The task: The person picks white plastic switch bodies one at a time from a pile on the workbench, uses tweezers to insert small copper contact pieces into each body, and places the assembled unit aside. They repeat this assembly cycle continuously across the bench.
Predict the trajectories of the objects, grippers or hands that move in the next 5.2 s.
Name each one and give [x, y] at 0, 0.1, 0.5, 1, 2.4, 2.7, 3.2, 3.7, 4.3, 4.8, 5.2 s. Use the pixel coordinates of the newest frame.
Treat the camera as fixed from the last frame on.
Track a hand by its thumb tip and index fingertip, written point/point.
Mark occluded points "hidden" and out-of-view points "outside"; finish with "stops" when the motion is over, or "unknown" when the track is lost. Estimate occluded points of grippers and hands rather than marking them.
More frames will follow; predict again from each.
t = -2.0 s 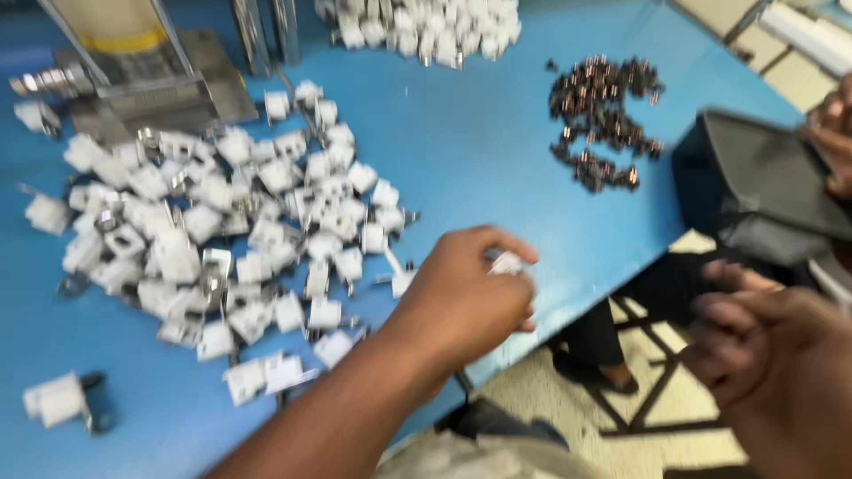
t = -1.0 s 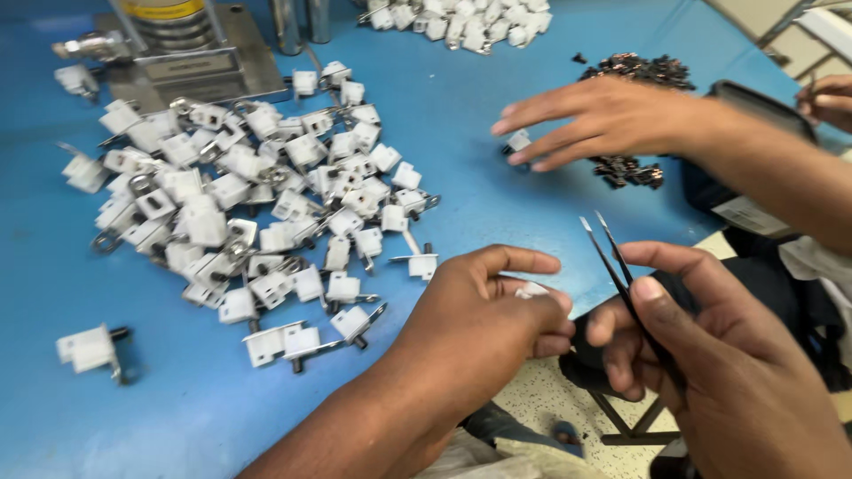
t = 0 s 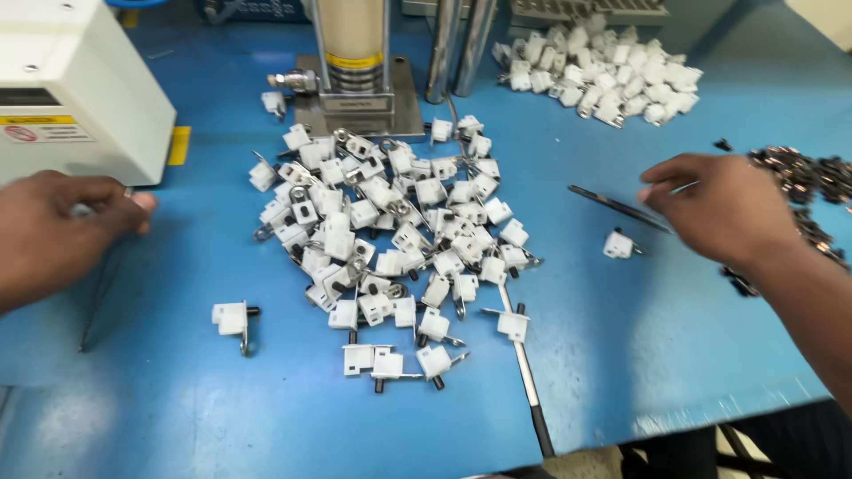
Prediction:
black pointed tweezers: [102, 277] [104, 270] [108, 255] [215, 285] stops
black tweezers with worn handle: [623, 210] [617, 199] [620, 193] [759, 233] [747, 222] [733, 273] [750, 330] [618, 370] outside [431, 374] [476, 376]
white switch body: [85, 209] [82, 218] [68, 255] [94, 247] [623, 274] [618, 286] [608, 367] [204, 287] hidden hidden hidden
left hand: [151, 203]/[130, 227] [136, 205]/[116, 240] [64, 170]/[68, 213] [130, 258]/[100, 220] [602, 260]/[614, 269] [668, 300]/[641, 284] [652, 396]/[619, 352] [228, 300]/[219, 268] [560, 370]/[584, 418] [471, 273]/[481, 293] [539, 270]/[526, 296]
right hand: [647, 195]/[651, 184] [616, 201]/[628, 198] [621, 196]/[628, 193] [741, 203]/[709, 220] [662, 243]/[661, 243] [732, 235]/[686, 236] [789, 279]/[714, 241] [637, 369]/[575, 358] outside outside outside/[661, 468]

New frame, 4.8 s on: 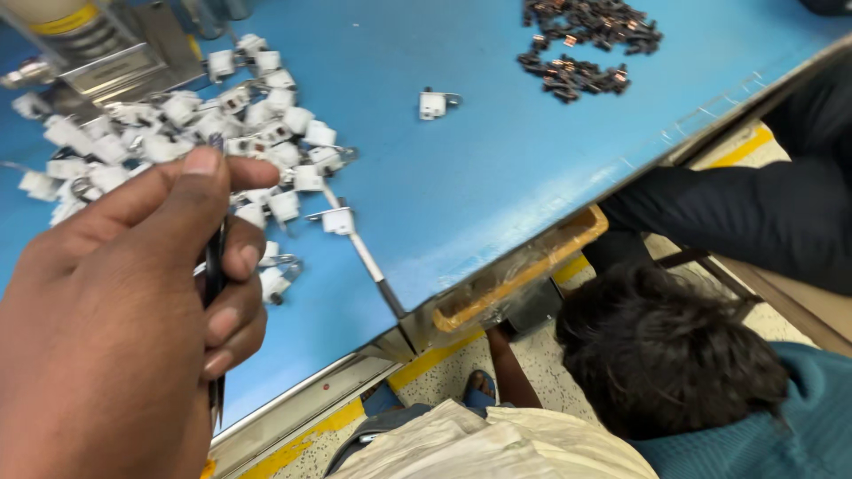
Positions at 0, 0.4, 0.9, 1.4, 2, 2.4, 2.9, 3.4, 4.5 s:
black tweezers with worn handle: [216, 279] [243, 261] [223, 244] [188, 189] [573, 165] [650, 92] [608, 74] [654, 126] [562, 35]
white switch body: [433, 104] [433, 104] [433, 104] [433, 104] [433, 104] [436, 112] [460, 23] [164, 162] hidden
left hand: [202, 171]/[253, 190] [253, 137]/[290, 173] [240, 137]/[277, 160] [184, 163]/[216, 125] [473, 190]/[504, 121] [425, 125]/[436, 100] [448, 8]/[451, 14] [183, 164]/[169, 123] [459, 47]/[440, 51]
right hand: [610, 260]/[579, 269] [561, 275]/[537, 279] [617, 273]/[583, 271] [541, 237]/[519, 242] [617, 154]/[562, 163] [654, 45]/[607, 77] [576, 42]/[553, 73] [621, 100]/[599, 124] [539, 74]/[546, 67]

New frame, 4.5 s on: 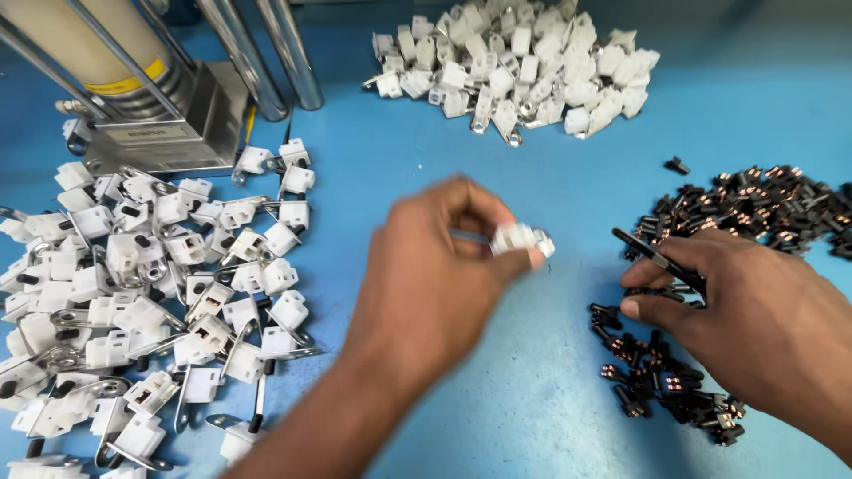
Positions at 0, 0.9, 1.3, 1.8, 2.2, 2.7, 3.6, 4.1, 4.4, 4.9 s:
black tweezers with worn handle: [686, 275] outside hidden [654, 409] [676, 216] [661, 225] [722, 303] [671, 270] [646, 273] [785, 226]
white switch body: [519, 241] [470, 390] outside [506, 367] [524, 308] [470, 359] hidden hidden hidden hidden
white switch body: hidden hidden hidden hidden hidden hidden [481, 152] [450, 428] [457, 460] [478, 407]
black and copper contact piece: hidden hidden outside [520, 362] [533, 301] hidden hidden hidden hidden hidden
left hand: [523, 264]/[500, 253] outside outside [552, 413]/[505, 368] [562, 341]/[532, 323] [505, 393]/[482, 359] [490, 166]/[476, 143] [470, 460]/[466, 427] outside/[464, 467] [501, 462]/[465, 402]
right hand: [630, 307]/[647, 295] outside unknown

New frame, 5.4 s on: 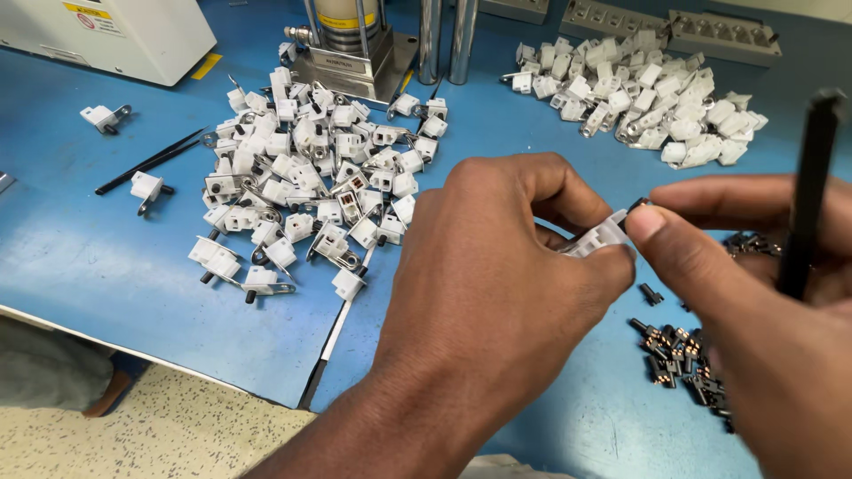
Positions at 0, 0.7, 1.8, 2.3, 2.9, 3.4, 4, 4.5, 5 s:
black tweezers with worn handle: [803, 233] [749, 220] [605, 67] [650, 79] [616, 254] [689, 293] [589, 226] [637, 130] [617, 103]
white switch body: [599, 237] [496, 282] hidden hidden hidden hidden hidden hidden hidden
white switch body: hidden hidden hidden hidden [521, 269] [532, 285] [486, 295] [511, 247] [471, 243]
black and copper contact piece: [635, 210] [513, 276] hidden hidden hidden hidden hidden hidden hidden
left hand: [619, 259]/[590, 261] [500, 313]/[494, 294] [342, 208]/[340, 163] [547, 184]/[546, 171] [526, 268]/[528, 259] [551, 313]/[541, 290] [498, 324]/[493, 313] [529, 272]/[519, 267] [482, 266]/[478, 271]
right hand: [659, 227]/[678, 215] [791, 158]/[756, 138] [569, 109]/[589, 66] [612, 117]/[625, 95] [593, 290]/[593, 273] [647, 310]/[671, 318] [514, 278]/[561, 289] [686, 59]/[653, 62] [595, 93]/[581, 90]

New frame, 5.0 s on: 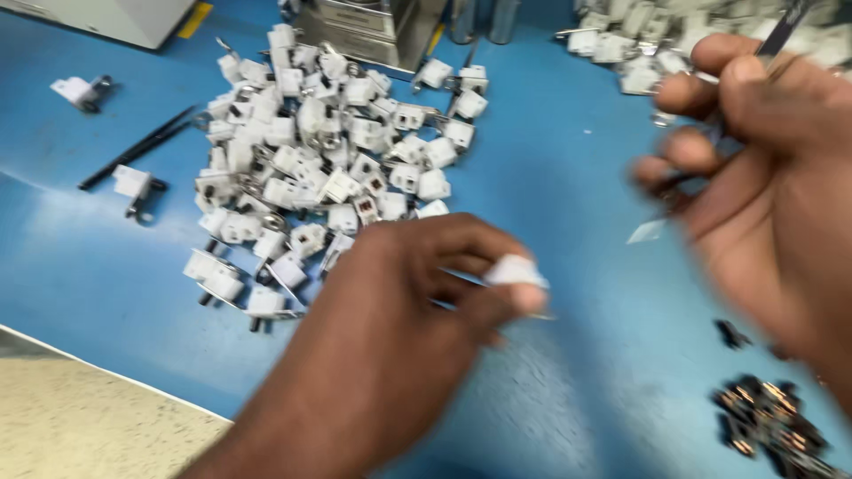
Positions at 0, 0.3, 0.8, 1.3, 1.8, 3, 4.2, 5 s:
black tweezers with worn handle: [739, 93] [672, 53] outside outside [748, 321] [814, 145] [833, 373] [753, 317]
white switch body: hidden [624, 80] [564, 399] [636, 435] [575, 413] [495, 280] hidden hidden
white switch body: hidden hidden hidden hidden hidden hidden [538, 423] [606, 391]
black and copper contact piece: hidden hidden hidden [732, 341] [612, 329] hidden hidden hidden
left hand: [528, 309]/[519, 305] [411, 207]/[399, 175] [572, 388]/[555, 397] outside/[627, 432] outside/[587, 427] [521, 295]/[520, 282] [543, 476]/[543, 430] [652, 447]/[658, 399]
right hand: [707, 77]/[685, 70] [631, 86]/[656, 53] [729, 386]/[751, 369] [750, 340]/[757, 319] [632, 355]/[654, 308] [783, 123]/[784, 89] [740, 386]/[751, 357] [657, 344]/[669, 333]

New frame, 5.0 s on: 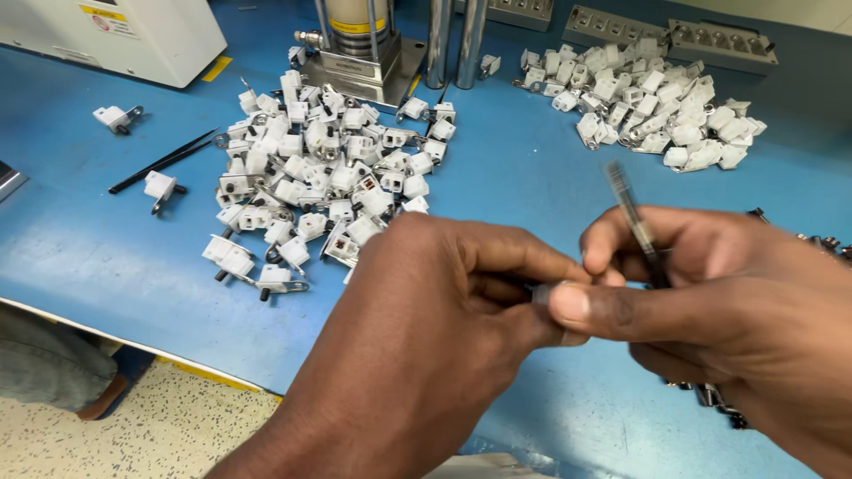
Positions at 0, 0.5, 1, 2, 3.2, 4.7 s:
black tweezers with worn handle: [652, 259] [639, 305] [772, 283] [654, 199] [655, 242] [757, 324]
white switch body: [543, 293] [487, 241] [562, 225] [530, 296] hidden hidden
white switch body: hidden hidden hidden hidden [549, 224] [618, 317]
black and copper contact piece: hidden hidden [601, 231] [538, 292] hidden hidden
left hand: [572, 316]/[581, 300] [462, 246]/[471, 217] [535, 231]/[578, 206] [521, 341]/[527, 319] [589, 223]/[562, 216] [648, 358]/[622, 330]
right hand: [588, 285]/[602, 288] [546, 282]/[552, 262] [609, 258]/[619, 257] [731, 131]/[676, 120] [591, 273]/[598, 243] [655, 379]/[695, 336]

